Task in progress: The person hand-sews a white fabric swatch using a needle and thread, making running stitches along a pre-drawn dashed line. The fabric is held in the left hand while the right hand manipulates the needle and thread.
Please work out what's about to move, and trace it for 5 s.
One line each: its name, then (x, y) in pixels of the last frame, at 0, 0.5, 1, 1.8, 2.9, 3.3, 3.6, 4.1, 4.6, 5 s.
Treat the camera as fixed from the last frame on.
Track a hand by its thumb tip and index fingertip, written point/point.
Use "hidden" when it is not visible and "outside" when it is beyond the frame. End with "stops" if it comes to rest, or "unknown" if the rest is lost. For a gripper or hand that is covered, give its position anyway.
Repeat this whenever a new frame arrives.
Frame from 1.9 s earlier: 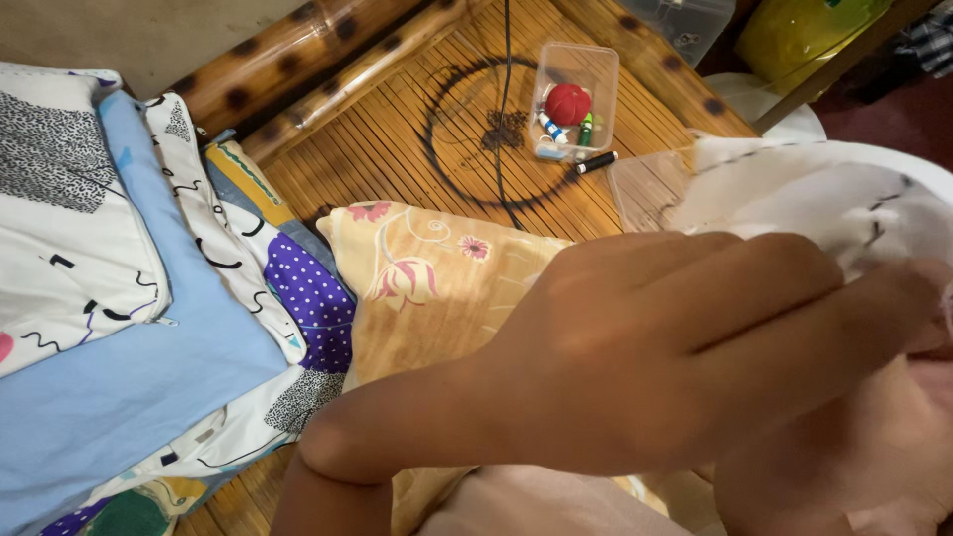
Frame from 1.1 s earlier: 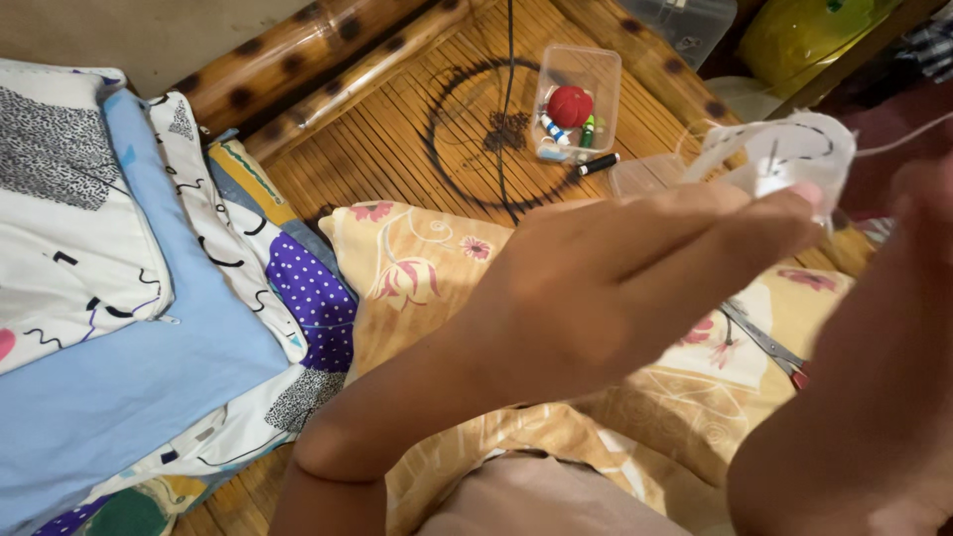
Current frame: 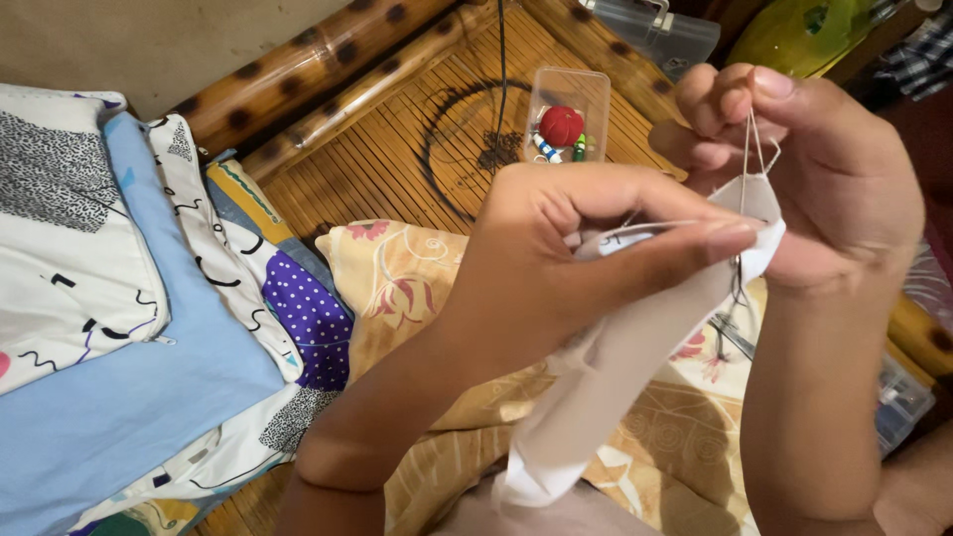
white fabric swatch with dashed line: (633, 342) (639, 304) (654, 319) (665, 333) (671, 307) (679, 324) (671, 324) (673, 323) (670, 336) (660, 340)
sewing needle with dark thread: (746, 149) (749, 119) (739, 122) (726, 124) hidden hidden hidden hidden hidden hidden
left hand: (711, 256)/(724, 251) (719, 232)/(712, 244) (717, 249)/(718, 239) (725, 272)/(723, 264) (707, 232)/(708, 230) (711, 231)/(710, 225) (713, 223)/(712, 219) (714, 220)/(717, 215) (714, 225)/(710, 216) (713, 224)/(702, 219)
right hand: (782, 90)/(750, 138) (799, 74)/(781, 122) (757, 159)/(681, 198) (744, 85)/(725, 78) (718, 251)/(713, 242) (716, 261)/(714, 243) (714, 257)/(712, 241) (722, 247)/(722, 245) (718, 244)/(699, 252) (709, 247)/(689, 260)

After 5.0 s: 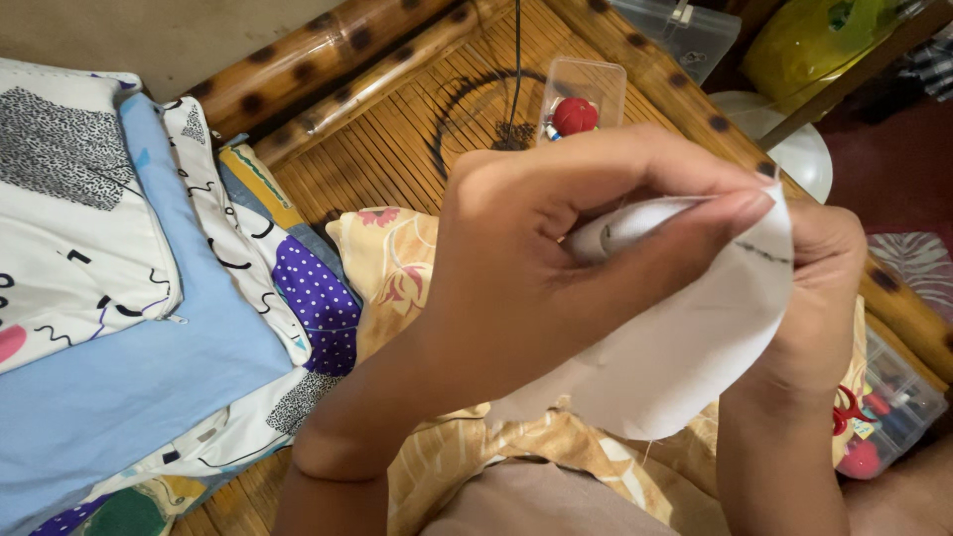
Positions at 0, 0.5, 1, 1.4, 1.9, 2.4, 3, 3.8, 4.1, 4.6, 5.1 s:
white fabric swatch with dashed line: (677, 339) (692, 336) (699, 341) (705, 342) (712, 343) (719, 343) (718, 265) (675, 267) (672, 259) (654, 243) (630, 258)
sewing needle with dark thread: hidden hidden hidden hidden hidden hidden hidden hidden (929, 204) (774, 216) (710, 258)
left hand: (745, 221)/(731, 215) (747, 221)/(731, 217) (755, 229)/(736, 220) (763, 224)/(744, 214) (772, 228)/(748, 217) (755, 245)/(755, 220) (742, 211)/(750, 161) (694, 185)/(732, 107) (687, 181)/(722, 115) (637, 160)/(687, 137) (636, 141)/(677, 120)
right hand: (730, 245)/(707, 259) (749, 238)/(710, 250) (754, 238)/(714, 253) (757, 244)/(725, 257) (754, 256)/(726, 259) (799, 255)/(759, 237) (880, 194)/(846, 163) (891, 197)/(877, 159) (885, 213)/(880, 175) (886, 151)/(859, 123) (692, 242)/(725, 219)

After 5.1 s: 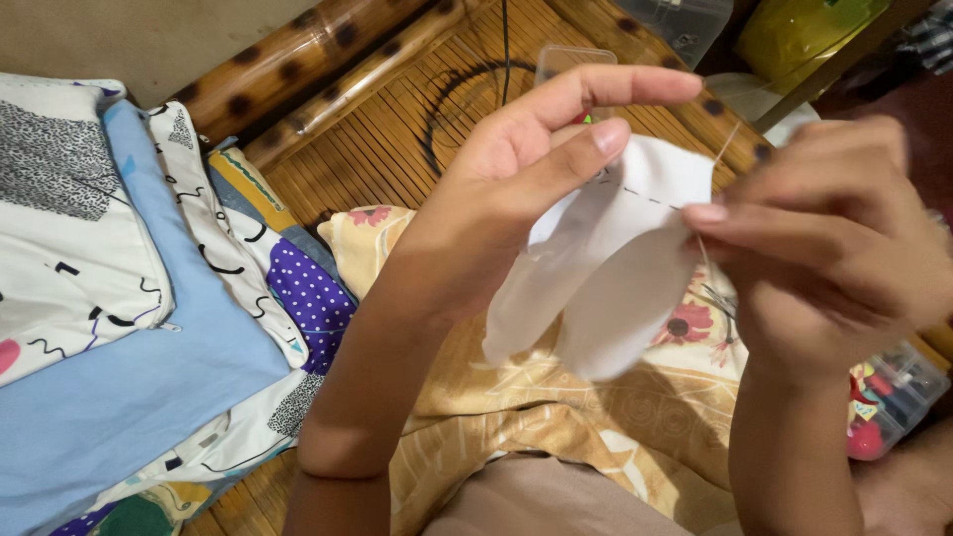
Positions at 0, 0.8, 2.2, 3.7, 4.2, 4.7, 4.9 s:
white fabric swatch with dashed line: (618, 253) (616, 232) (608, 233) (633, 344) (582, 326) (568, 323) (559, 315)
sewing needle with dark thread: (703, 250) hidden (711, 211) hidden hidden (684, 155) (686, 135)
left hand: (620, 133)/(663, 110) (601, 127)/(643, 91) (578, 136)/(641, 45) (672, 293)/(751, 209) (638, 229)/(707, 137) (613, 196)/(676, 108) (618, 177)/(672, 93)
right hand: (684, 234)/(716, 210) (768, 315)/(804, 284) (746, 264)/(746, 239) (774, 222)/(689, 185) (702, 201)/(680, 211) (724, 116)/(700, 116) (723, 102)/(706, 94)

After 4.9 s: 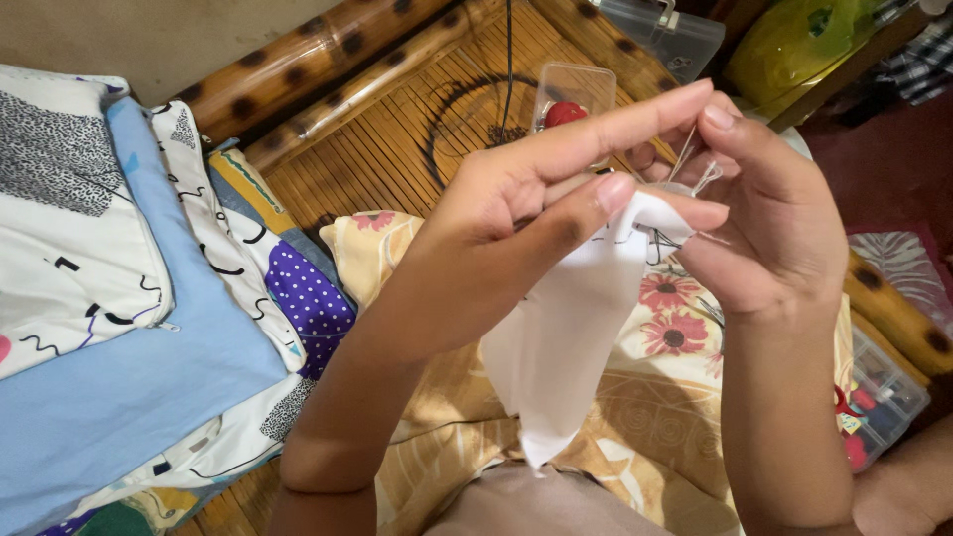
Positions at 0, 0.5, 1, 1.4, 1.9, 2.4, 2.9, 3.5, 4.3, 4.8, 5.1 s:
white fabric swatch with dashed line: (569, 320) (584, 305) (598, 248) (631, 274) (661, 259) (556, 242) (549, 220) (555, 248) (674, 283) (671, 300) (655, 298)
sewing needle with dark thread: (685, 152) (748, 93) (782, 261) (723, 265) (809, 248) (708, 305) hidden hidden hidden hidden hidden
left hand: (630, 188)/(679, 111) (615, 180)/(674, 127) (580, 142)/(640, 94) (602, 164)/(652, 118) (617, 195)/(622, 213) (553, 98)/(584, 101) (507, 65)/(552, 66) (580, 140)/(612, 116) (595, 218)/(625, 83) (658, 307)/(650, 228) (651, 223)/(642, 214)
right hand: (721, 122)/(704, 114) (786, 79)/(770, 87) (825, 218)/(787, 219) (770, 236)/(755, 225) (901, 200)/(856, 214) (746, 279)/(731, 288) (708, 240)/(695, 247) (904, 134)/(848, 182) (777, 215)/(754, 218) (718, 232)/(698, 236) (845, 184)/(720, 195)

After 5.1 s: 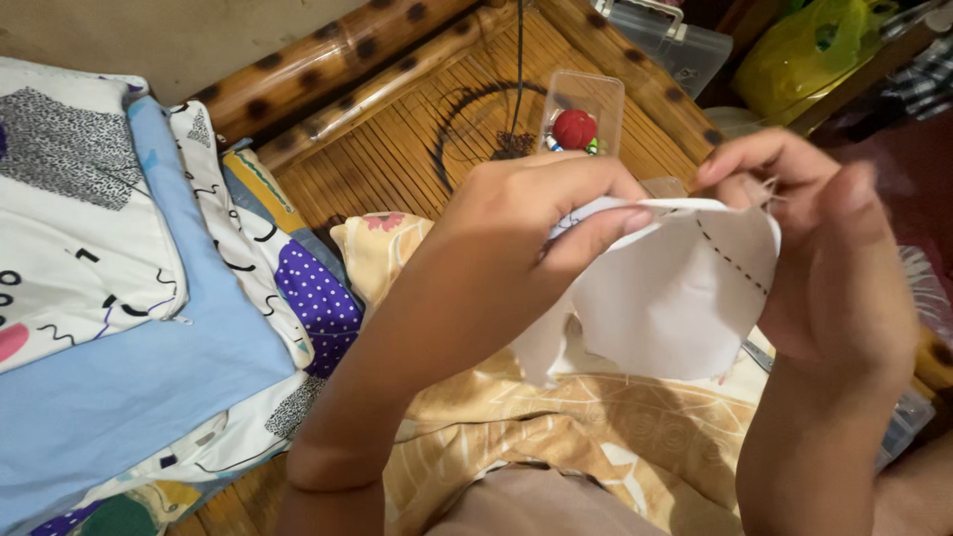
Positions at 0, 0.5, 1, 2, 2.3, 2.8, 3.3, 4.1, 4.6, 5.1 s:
white fabric swatch with dashed line: (663, 290) (655, 307) (690, 299) (674, 292) (645, 311) (661, 312) (652, 306) (638, 302) (644, 294) (639, 294)
sewing needle with dark thread: hidden (780, 236) (779, 221) (813, 193) (824, 183) hidden hidden hidden hidden hidden
left hand: (660, 217)/(650, 211) (710, 254)/(675, 246) (738, 289)/(724, 268) (690, 231)/(721, 173) (673, 262)/(658, 232) (685, 257)/(688, 232) (680, 242)/(679, 227) (673, 209)/(658, 209) (666, 201)/(658, 206) (667, 198)/(657, 209)
right hand: (846, 185)/(724, 197) (934, 132)/(811, 159) (889, 133)/(814, 143) (773, 184)/(778, 200) (786, 151)/(796, 159) (700, 221)/(694, 204) (701, 264)/(696, 243) (688, 256)/(685, 227) (690, 245)/(693, 219) (688, 244)/(687, 219)

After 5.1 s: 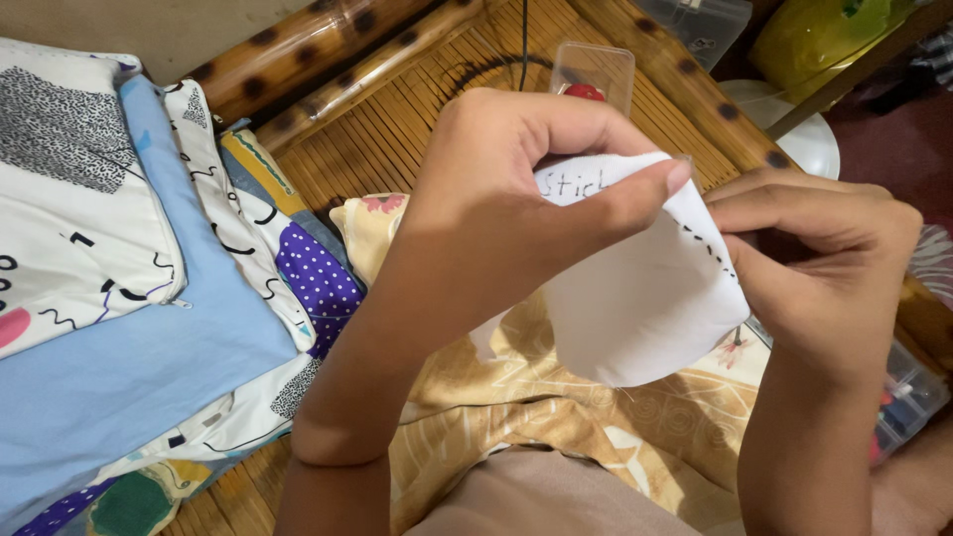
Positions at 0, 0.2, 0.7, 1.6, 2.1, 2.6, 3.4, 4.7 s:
white fabric swatch with dashed line: (643, 283) (642, 283) (648, 284) (657, 291) (666, 282) (651, 266) (626, 257) (607, 271)
sewing needle with dark thread: hidden hidden hidden hidden (713, 142) (688, 163) (913, 187) (709, 216)
left hand: (675, 181)/(664, 193) (679, 187)/(666, 193) (676, 182)/(666, 193) (682, 196)/(670, 192) (688, 164)/(680, 162) (676, 174)/(669, 164) (649, 181)/(642, 170) (678, 198)/(677, 176)
right hand: (696, 229)/(696, 202) (696, 228)/(696, 206) (698, 223)/(703, 201) (713, 224)/(715, 212) (707, 186)/(719, 174) (758, 171)/(763, 166) (785, 184)/(797, 181) (716, 228)/(736, 217)

